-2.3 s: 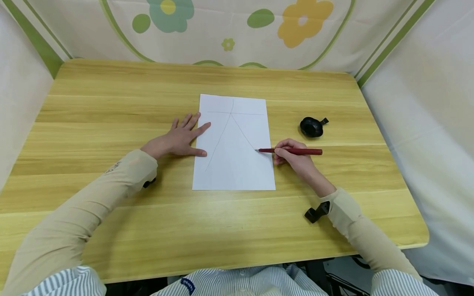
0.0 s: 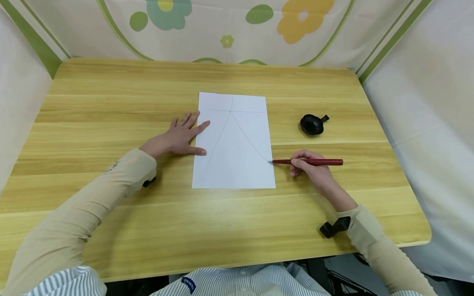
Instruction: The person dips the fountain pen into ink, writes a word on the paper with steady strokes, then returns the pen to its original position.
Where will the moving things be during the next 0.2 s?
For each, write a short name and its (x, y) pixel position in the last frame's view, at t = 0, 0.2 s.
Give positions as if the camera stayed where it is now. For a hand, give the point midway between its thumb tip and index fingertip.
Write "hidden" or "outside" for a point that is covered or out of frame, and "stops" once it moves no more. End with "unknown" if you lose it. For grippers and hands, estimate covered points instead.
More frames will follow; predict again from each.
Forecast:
red fountain pen: (307, 162) (316, 156)

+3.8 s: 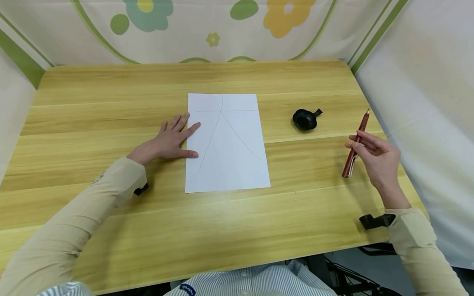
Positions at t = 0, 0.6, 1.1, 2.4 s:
red fountain pen: (356, 145) (343, 135) (330, 130) (328, 132)
right hand: (358, 137) (341, 128) (327, 126) (325, 128)

